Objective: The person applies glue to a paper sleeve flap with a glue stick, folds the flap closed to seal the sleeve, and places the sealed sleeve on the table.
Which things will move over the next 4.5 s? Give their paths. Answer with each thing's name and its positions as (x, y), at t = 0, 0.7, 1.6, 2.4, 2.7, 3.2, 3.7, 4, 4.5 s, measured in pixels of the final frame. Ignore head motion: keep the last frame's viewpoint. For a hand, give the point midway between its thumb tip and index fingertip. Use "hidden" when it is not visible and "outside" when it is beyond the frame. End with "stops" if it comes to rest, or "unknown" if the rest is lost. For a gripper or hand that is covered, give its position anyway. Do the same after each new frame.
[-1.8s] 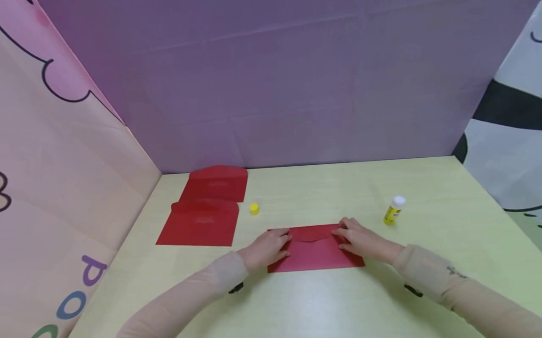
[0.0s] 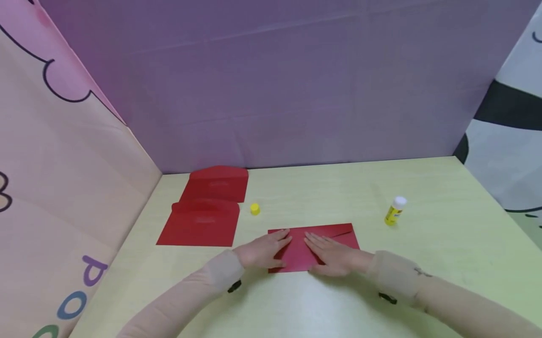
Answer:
red paper envelope: (314, 247) (313, 247) (314, 247) (314, 247) (314, 247) (313, 246) (315, 239) (315, 226) (313, 208)
right hand: (308, 254) (327, 250) (312, 252) (303, 249) (314, 245) (336, 261) (334, 257) (332, 243) (329, 221)

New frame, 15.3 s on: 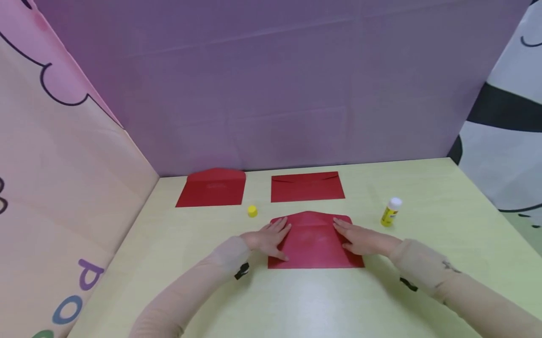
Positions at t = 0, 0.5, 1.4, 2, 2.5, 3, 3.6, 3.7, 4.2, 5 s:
yellow glue stick: (391, 212) (391, 212) (391, 212) (391, 211) (387, 212) (376, 208) (352, 205) (346, 207) (322, 217) (302, 225)
right hand: (338, 237) (351, 237) (400, 222) (392, 214) (386, 213) (375, 206) (352, 201) (345, 202) (321, 213) (300, 224)

